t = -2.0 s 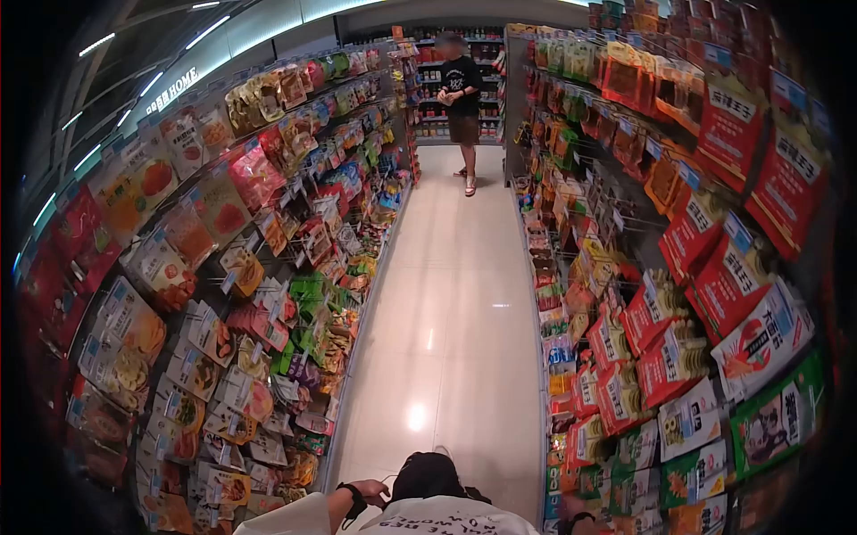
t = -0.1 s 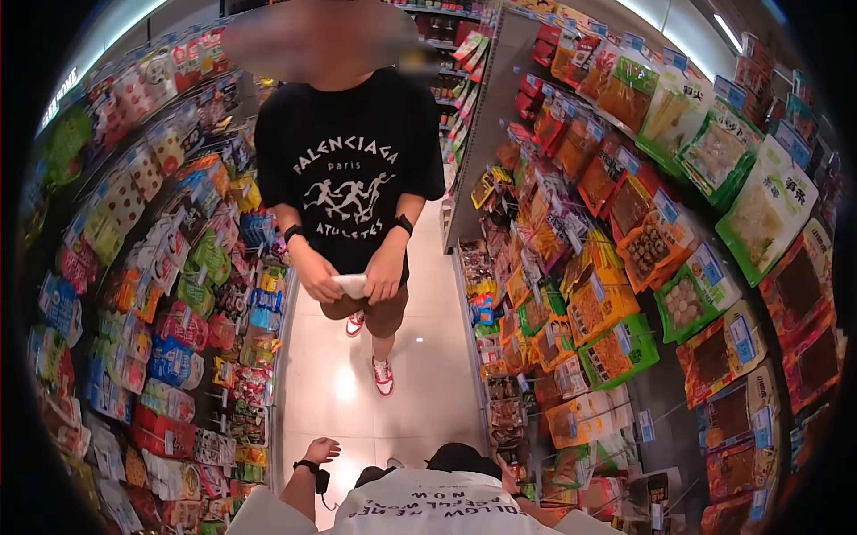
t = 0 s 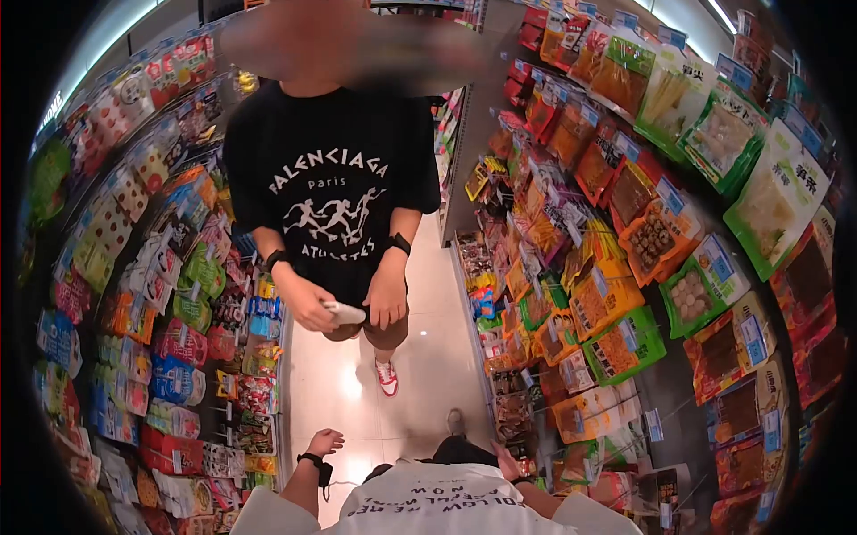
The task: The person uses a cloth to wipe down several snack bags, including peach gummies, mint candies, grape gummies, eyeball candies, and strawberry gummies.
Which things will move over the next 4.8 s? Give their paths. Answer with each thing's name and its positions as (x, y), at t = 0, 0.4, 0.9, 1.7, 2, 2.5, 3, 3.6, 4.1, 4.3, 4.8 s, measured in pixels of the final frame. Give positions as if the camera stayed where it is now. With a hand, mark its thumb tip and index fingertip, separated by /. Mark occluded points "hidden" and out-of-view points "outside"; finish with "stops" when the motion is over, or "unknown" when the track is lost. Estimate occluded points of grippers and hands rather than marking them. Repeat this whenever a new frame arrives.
black smartphone: hidden hidden (475, 257) (364, 286) (361, 305) (391, 321) hidden hidden hidden hidden hidden
left hand: (337, 436)/(343, 437) (297, 380)/(299, 382) (376, 443)/(376, 442) (282, 353)/(267, 339) (269, 341)/(256, 324) (261, 356)/(244, 343) (412, 504)/(405, 505) (416, 489)/(402, 483) (398, 448)/(378, 446) (393, 434)/(375, 433) (340, 368)/(328, 361)
right hand: (494, 458)/(496, 440) (510, 399)/(505, 389) (499, 257)/(496, 250) (377, 272)/(350, 289) (375, 290)/(347, 307) (403, 306)/(383, 325) (472, 364)/(470, 367) (483, 351)/(479, 357) (496, 325)/(493, 330) (484, 323)/(478, 330) (441, 296)/(439, 302)

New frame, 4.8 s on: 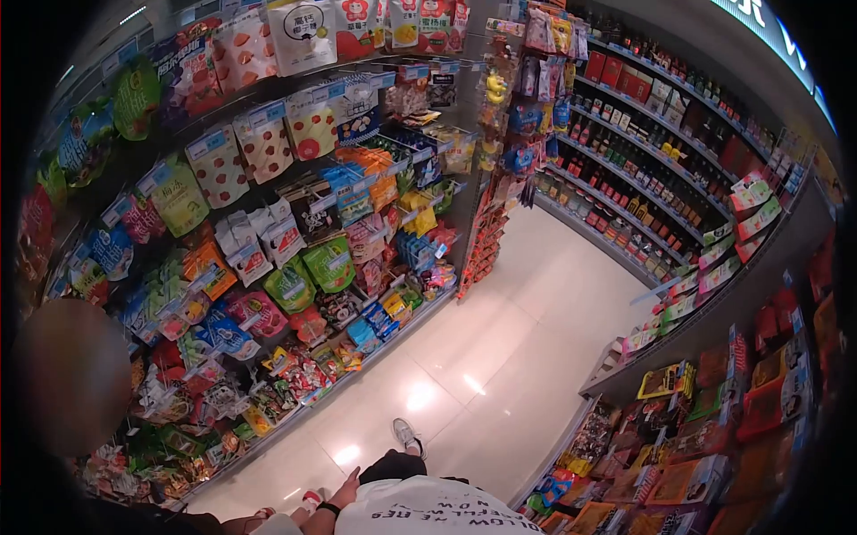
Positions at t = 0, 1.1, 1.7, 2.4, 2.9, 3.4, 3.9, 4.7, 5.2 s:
white cloth: hidden (440, 206) (493, 115) (434, 105) (455, 97) (454, 103) (455, 110) (507, 150) (529, 142)
left hand: (361, 482)/(361, 463) (404, 291)/(404, 297) (462, 189)/(453, 190) (394, 135)/(391, 131) (445, 104)/(430, 95) (438, 93)/(426, 91) (452, 90)/(441, 90) (486, 297)/(482, 297) (522, 285)/(517, 290)
right hand: (510, 505)/(505, 503) (505, 262)/(501, 261) (467, 198)/(453, 204) (437, 127)/(430, 124) (453, 107)/(459, 100) (451, 109)/(451, 107) (463, 109)/(456, 108) (537, 246)/(533, 247) (551, 238)/(543, 239)

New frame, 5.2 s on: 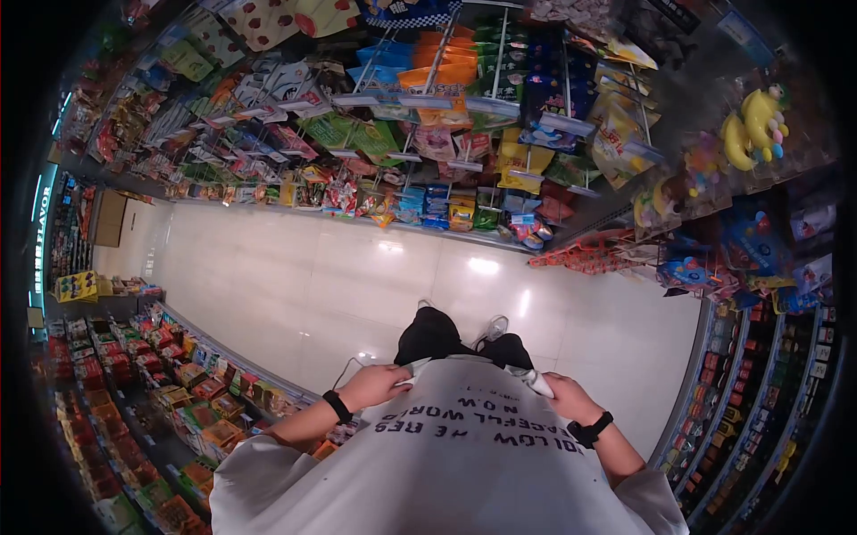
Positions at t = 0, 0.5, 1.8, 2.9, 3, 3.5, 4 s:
white cloth: (537, 383) (563, 414) hidden (525, 284) (525, 276) (547, 227) (547, 224)
left hand: (407, 387)/(404, 380) (392, 426)/(402, 424) (374, 409)/(377, 414) (434, 264)/(431, 261) (447, 259)/(446, 257) (507, 234)/(514, 223) (540, 221)/(543, 206)
right hand: (539, 395)/(537, 381) (560, 424)/(552, 419) (515, 418)/(517, 408) (529, 289)/(528, 280) (525, 282)/(526, 277) (541, 230)/(545, 226) (546, 225)/(553, 221)

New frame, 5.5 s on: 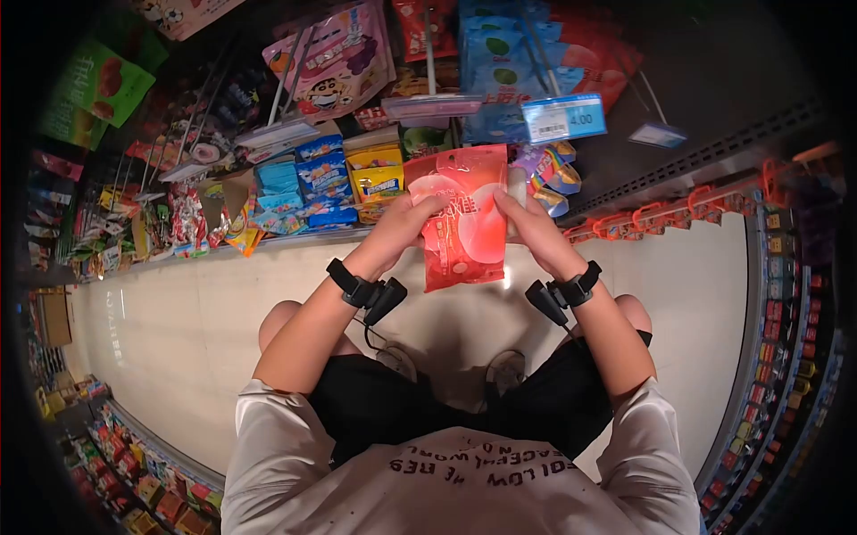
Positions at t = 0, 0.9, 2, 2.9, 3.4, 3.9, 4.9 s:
white cloth: (517, 187) (445, 195) (460, 192) (459, 198) (428, 248) (422, 259) (469, 210)
red-pink peach gummy bag: (461, 218) (427, 209) (434, 238) (435, 210) (426, 195) (418, 199) (428, 214)
left hand: (443, 200)/(454, 203) (394, 177)/(432, 176) (417, 204)/(447, 207) (410, 195)/(445, 196) (390, 181)/(436, 189) (383, 184)/(420, 187) (419, 202)/(430, 199)
right hand: (499, 196)/(485, 200) (458, 227)/(431, 183) (463, 215)/(448, 174) (456, 225)/(457, 177) (453, 275)/(419, 256) (447, 281)/(419, 274) (474, 225)/(462, 202)

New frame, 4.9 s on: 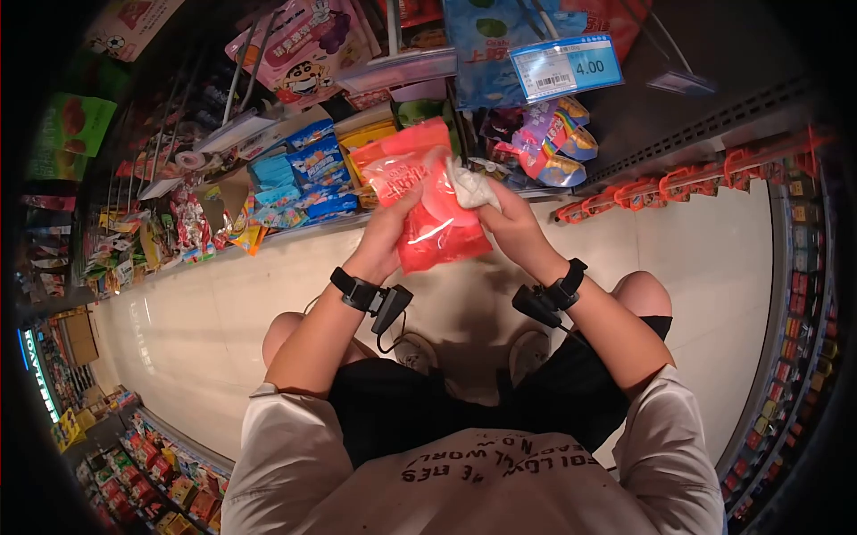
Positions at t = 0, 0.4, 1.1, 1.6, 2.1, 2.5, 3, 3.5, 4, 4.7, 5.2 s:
white cloth: (470, 186) (470, 176) (467, 202) (428, 199) (446, 150) (427, 152) (460, 153) (439, 181) (466, 173) (473, 178) (439, 201)
red-pink peach gummy bag: (422, 195) (414, 194) (423, 201) (402, 202) (402, 177) (437, 184) (430, 181) (419, 185) (452, 210) (398, 160) (379, 162)
left hand: (413, 182)/(427, 178) (402, 179)/(418, 176) (410, 199)/(429, 193) (395, 186)/(405, 181) (393, 171)/(394, 163) (434, 189)/(425, 158) (419, 171)/(426, 156) (399, 162)/(427, 159) (424, 172)/(461, 179) (354, 145)/(399, 135) (334, 146)/(374, 134)
right hand: (477, 203)/(461, 178) (475, 207)/(466, 170) (445, 219)/(435, 192) (434, 221)/(423, 185) (463, 183)/(450, 142) (458, 182)/(420, 146) (486, 183)/(460, 139) (470, 212)/(430, 178) (477, 204)/(456, 162) (501, 205)/(468, 174) (468, 224)/(435, 199)

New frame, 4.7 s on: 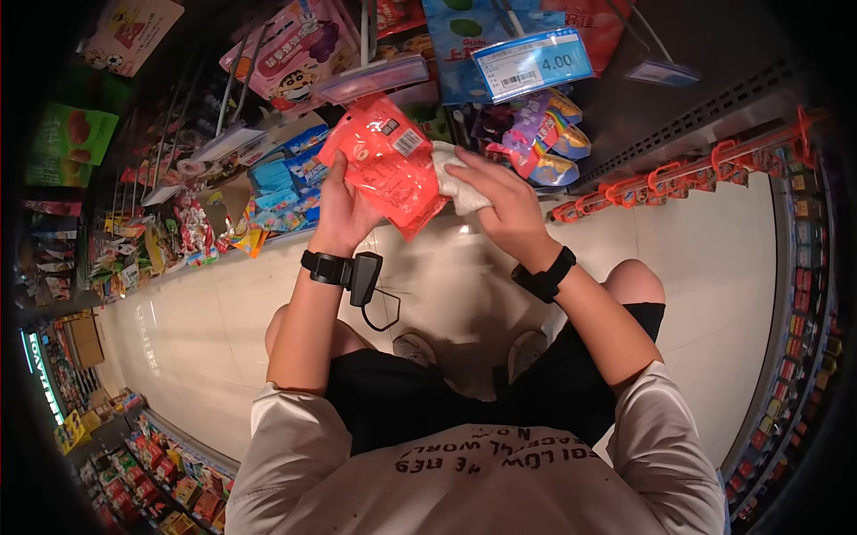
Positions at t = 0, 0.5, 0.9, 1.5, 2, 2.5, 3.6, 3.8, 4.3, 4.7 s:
white cloth: (457, 179) (425, 202) (449, 187) (437, 184) (421, 200) (470, 188) (475, 185) (480, 193) (485, 177) (475, 170)
red-pink peach gummy bag: (387, 163) (369, 166) (403, 194) (400, 191) (400, 187) (425, 201) (431, 213) (424, 213) (411, 209) (418, 242)
left hand: (344, 150)/(387, 139) (325, 152)/(363, 139) (365, 176)/(399, 173) (361, 176)/(396, 170) (384, 176)/(414, 168) (392, 187)/(412, 183) (397, 190)/(420, 183) (389, 187)/(412, 183) (375, 185)/(396, 180) (405, 218)/(424, 220)
right hand: (486, 205)/(452, 175) (455, 224)/(421, 201) (452, 192)/(441, 162) (441, 199)/(438, 179) (418, 226)/(427, 175) (440, 201)/(425, 190) (466, 186)/(435, 194) (461, 192)/(443, 190) (486, 164)/(468, 159) (486, 165)/(477, 152)

